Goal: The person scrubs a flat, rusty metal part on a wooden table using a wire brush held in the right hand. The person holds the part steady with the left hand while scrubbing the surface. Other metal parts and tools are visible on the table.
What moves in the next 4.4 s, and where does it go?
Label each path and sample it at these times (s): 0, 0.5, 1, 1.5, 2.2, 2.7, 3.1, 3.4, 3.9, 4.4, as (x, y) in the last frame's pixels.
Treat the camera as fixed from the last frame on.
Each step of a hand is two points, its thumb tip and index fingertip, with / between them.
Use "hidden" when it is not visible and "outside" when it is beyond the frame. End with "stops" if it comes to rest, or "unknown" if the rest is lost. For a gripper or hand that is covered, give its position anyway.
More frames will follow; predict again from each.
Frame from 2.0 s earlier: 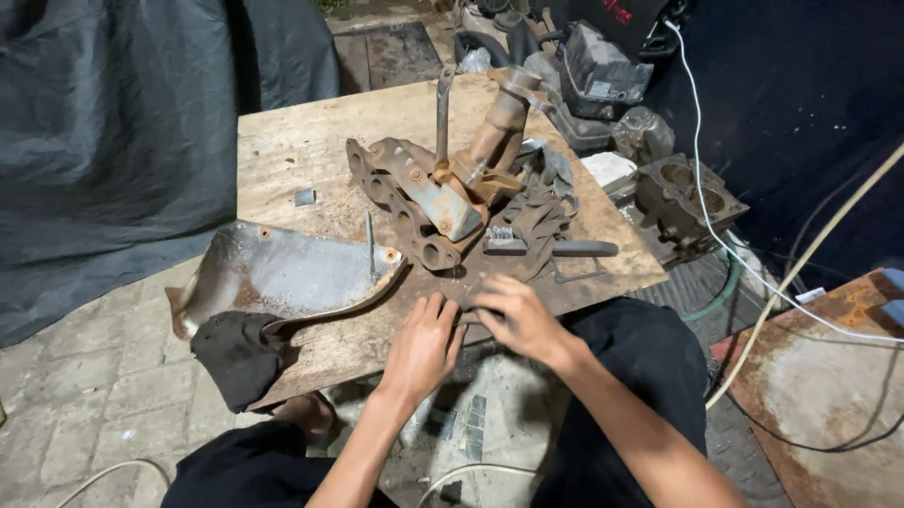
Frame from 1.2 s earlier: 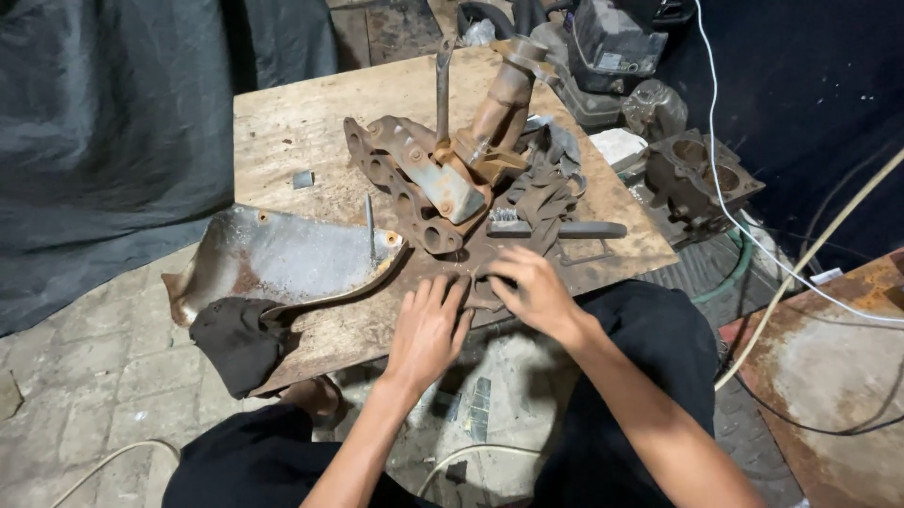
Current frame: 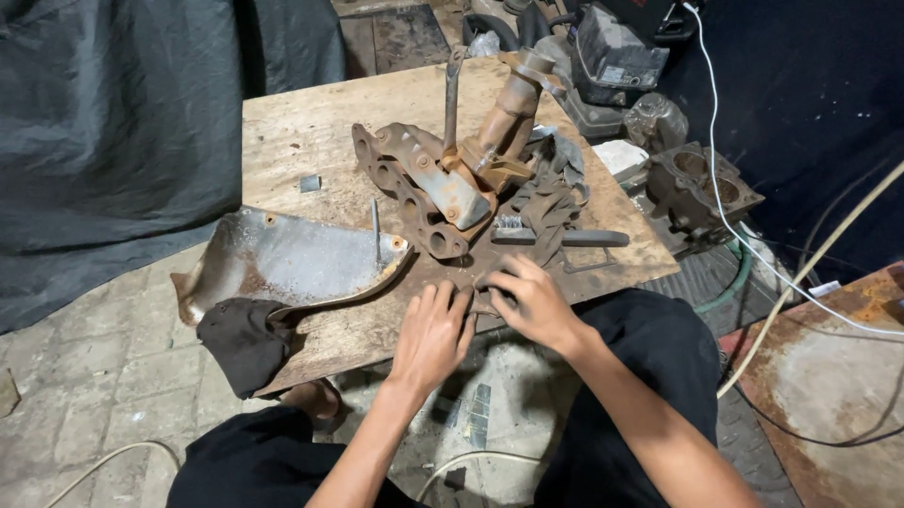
left hand: (471, 317)/(467, 291) (468, 317)/(467, 294) (469, 318)/(465, 298) (466, 316)/(455, 304) stops

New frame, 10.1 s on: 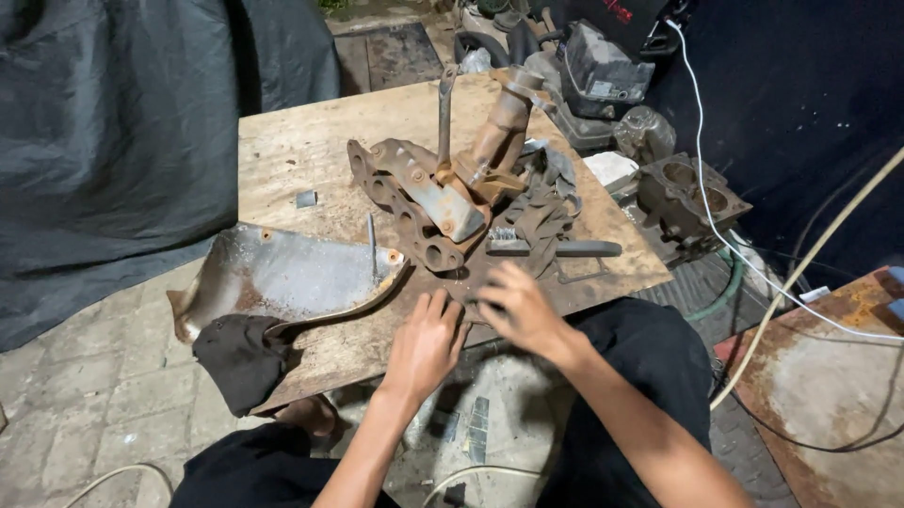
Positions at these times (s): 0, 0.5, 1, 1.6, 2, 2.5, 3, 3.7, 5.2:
small dark abrasive scrubber: (489, 305) (500, 293) (488, 302) (489, 306) (499, 299) (491, 305) (496, 297) (490, 307) (502, 291)
right hand: (480, 304)/(476, 296) (488, 294)/(485, 283) (481, 303)/(474, 294) (485, 307)/(475, 299) (490, 298)/(480, 289) (483, 306)/(473, 298) (487, 297)/(479, 286) (482, 309)/(472, 305) (494, 290)/(488, 286)

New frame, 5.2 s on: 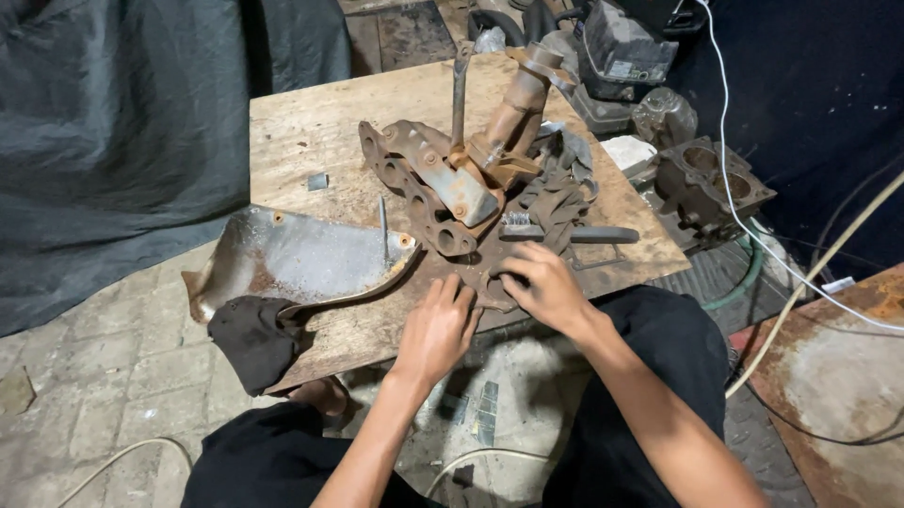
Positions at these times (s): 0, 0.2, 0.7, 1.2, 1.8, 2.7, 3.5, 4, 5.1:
small dark abrasive scrubber: (514, 278) (508, 288) (511, 283) (513, 284) (507, 288) (501, 292) (510, 285) (512, 281) (508, 291)
right hand: (505, 277)/(499, 273) (499, 291)/(489, 284) (502, 279)/(498, 277) (499, 288)/(494, 289) (498, 288)/(492, 284) (492, 293)/(489, 289) (499, 288)/(494, 280) (503, 282)/(500, 275) (493, 291)/(488, 286)

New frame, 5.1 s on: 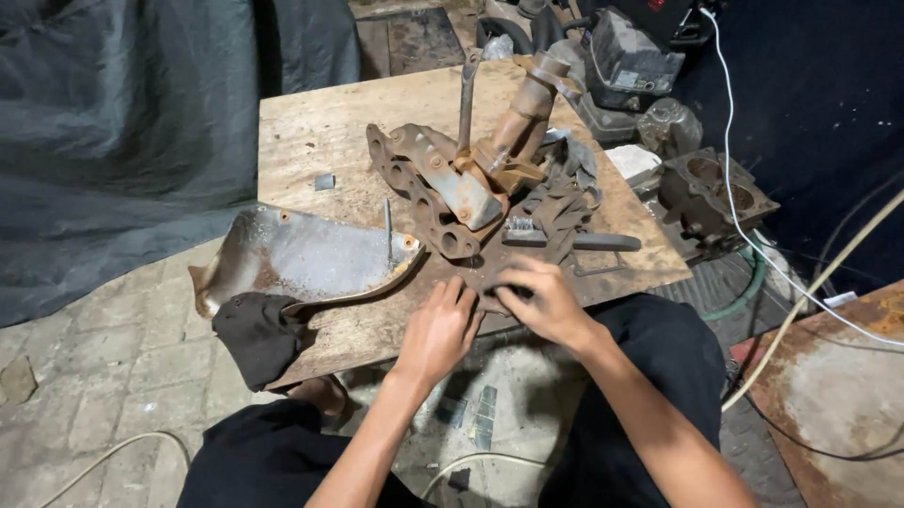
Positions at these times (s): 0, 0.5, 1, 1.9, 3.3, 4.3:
small dark abrasive scrubber: (514, 291) (527, 268) (511, 275) (497, 298) (513, 292) (508, 290)
right hand: (499, 291)/(494, 285) (510, 264)/(507, 257) (501, 279)/(502, 263) (494, 299)/(485, 286) (504, 296)/(499, 289) (497, 295)/(494, 282)

